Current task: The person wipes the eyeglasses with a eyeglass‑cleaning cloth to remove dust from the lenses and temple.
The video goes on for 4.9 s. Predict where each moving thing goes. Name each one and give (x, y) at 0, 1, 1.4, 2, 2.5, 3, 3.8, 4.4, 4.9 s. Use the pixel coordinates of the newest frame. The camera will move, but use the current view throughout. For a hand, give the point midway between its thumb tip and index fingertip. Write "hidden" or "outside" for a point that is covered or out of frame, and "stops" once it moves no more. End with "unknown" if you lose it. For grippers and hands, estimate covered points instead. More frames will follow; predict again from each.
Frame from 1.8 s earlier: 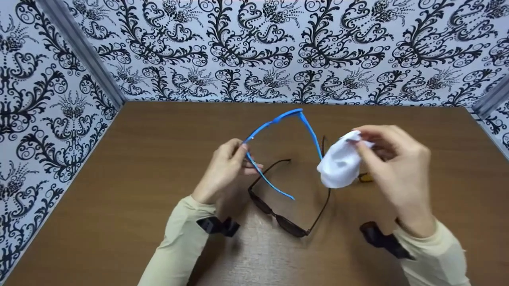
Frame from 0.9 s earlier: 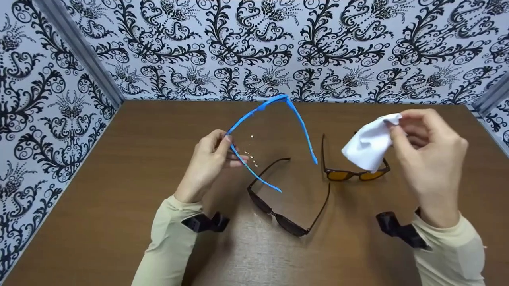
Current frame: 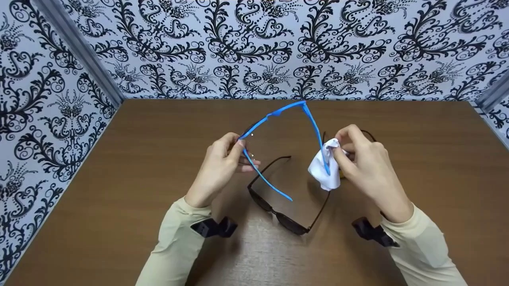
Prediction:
blue-framed sunglasses: (275, 114) (298, 138) (292, 132) (270, 111) (281, 120) (298, 137) (299, 136) (295, 137) (288, 129)
white cleaning cloth: (325, 165) (331, 149) (330, 151) (320, 168) (324, 160) (333, 148) (329, 157) (324, 173) (321, 193)
left hand: (249, 147) (266, 164) (262, 160) (245, 145) (254, 152) (268, 164) (269, 161) (265, 160) (258, 153)
right hand: (339, 146) (350, 133) (347, 136) (327, 152) (333, 144) (347, 133) (342, 144) (333, 160) (331, 185)

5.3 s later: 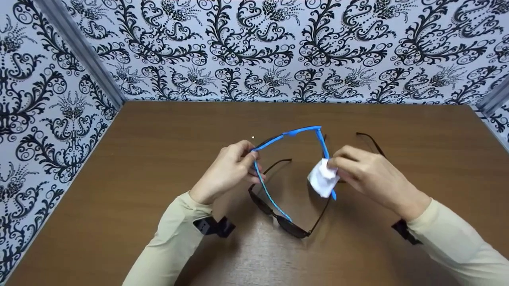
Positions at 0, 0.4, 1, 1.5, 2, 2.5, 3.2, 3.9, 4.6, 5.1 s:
blue-framed sunglasses: (288, 133) (293, 143) (291, 140) (287, 133) (288, 133) (296, 135) (305, 134) (296, 127) (296, 126) (303, 132)
white cleaning cloth: (323, 178) (320, 164) (323, 170) (325, 187) (302, 205) (293, 200) (290, 177) (298, 191) (298, 195) (288, 175)
left hand: (261, 159) (265, 168) (264, 168) (262, 159) (264, 162) (271, 165) (282, 165) (274, 160) (273, 158) (279, 162)
right hand: (332, 172) (330, 156) (332, 160) (333, 178) (312, 195) (298, 193) (295, 171) (306, 186) (303, 186) (291, 169)

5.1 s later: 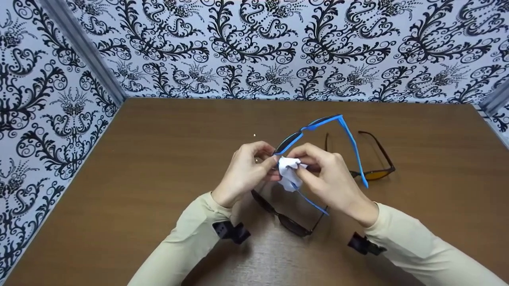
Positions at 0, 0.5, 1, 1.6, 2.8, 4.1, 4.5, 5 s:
blue-framed sunglasses: (305, 130) (300, 129) (279, 116) (277, 119) (280, 121) (297, 132) (288, 125) (298, 132)
white cleaning cloth: (290, 173) (294, 175) (320, 190) (315, 199) (297, 200) (282, 186) (303, 199) (292, 194)
left hand: (281, 160) (278, 160) (260, 149) (258, 148) (261, 150) (277, 161) (269, 158) (280, 164)
right hand: (294, 167) (301, 168) (328, 181) (316, 191) (304, 193) (289, 176) (311, 191) (296, 182)

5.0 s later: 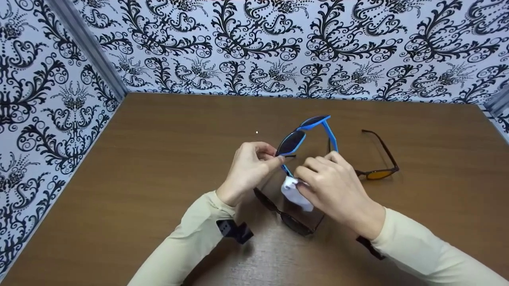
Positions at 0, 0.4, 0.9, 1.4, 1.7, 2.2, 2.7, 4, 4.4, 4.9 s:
blue-framed sunglasses: (302, 130) (308, 133) (289, 122) (250, 113) (206, 109) (220, 131) (236, 159) stops
white cleaning cloth: (296, 193) (290, 186) (305, 197) (324, 194) (352, 185) (357, 190) (355, 196) (353, 185) stops
left hand: (283, 162) (287, 164) (270, 156) (229, 145) (189, 141) (192, 148) (205, 174) (264, 196) (259, 191) (258, 189)
right hand: (300, 181) (292, 171) (314, 190) (344, 188) (372, 182) (379, 185) (375, 192) (375, 182) stops

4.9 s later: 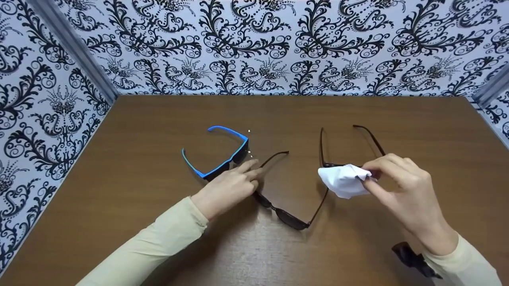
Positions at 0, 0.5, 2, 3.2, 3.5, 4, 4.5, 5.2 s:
white cleaning cloth: (344, 180) (344, 180) (339, 178) (294, 167) (315, 171) (313, 185) (312, 200) (313, 184)
dark-lens brown sunglasses: (274, 208) (288, 211) (304, 170) (309, 145) (309, 148) (311, 153) stops
left hand: (251, 187) (252, 200) (275, 196) (291, 181) (287, 184) (285, 188) (285, 190) (284, 192)
right hand: (364, 175) (362, 175) (356, 168) (299, 168) (312, 165) (312, 175) (306, 189) (310, 173)

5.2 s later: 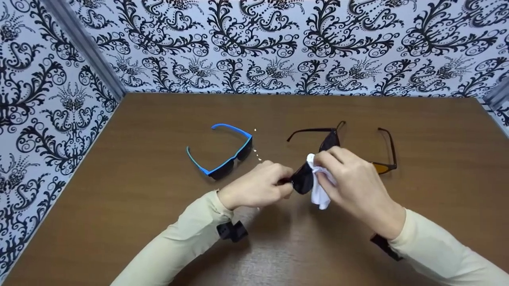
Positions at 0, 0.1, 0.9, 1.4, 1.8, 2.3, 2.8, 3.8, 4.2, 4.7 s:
white cleaning cloth: (320, 184) (313, 188) (322, 197) (321, 213) (324, 183) (322, 185) (344, 158) (327, 171) (342, 165) (340, 173)
dark-lens brown sunglasses: (320, 156) (321, 155) (318, 156) (317, 151) (321, 155) (313, 152) (318, 164) (315, 171) stops
left hand: (290, 191) (293, 191) (290, 191) (289, 187) (293, 190) (282, 185) (284, 194) (282, 197) stops
right hand: (316, 172) (310, 177) (318, 182) (312, 200) (319, 173) (332, 188) (345, 143) (332, 171) (341, 158) (342, 163)

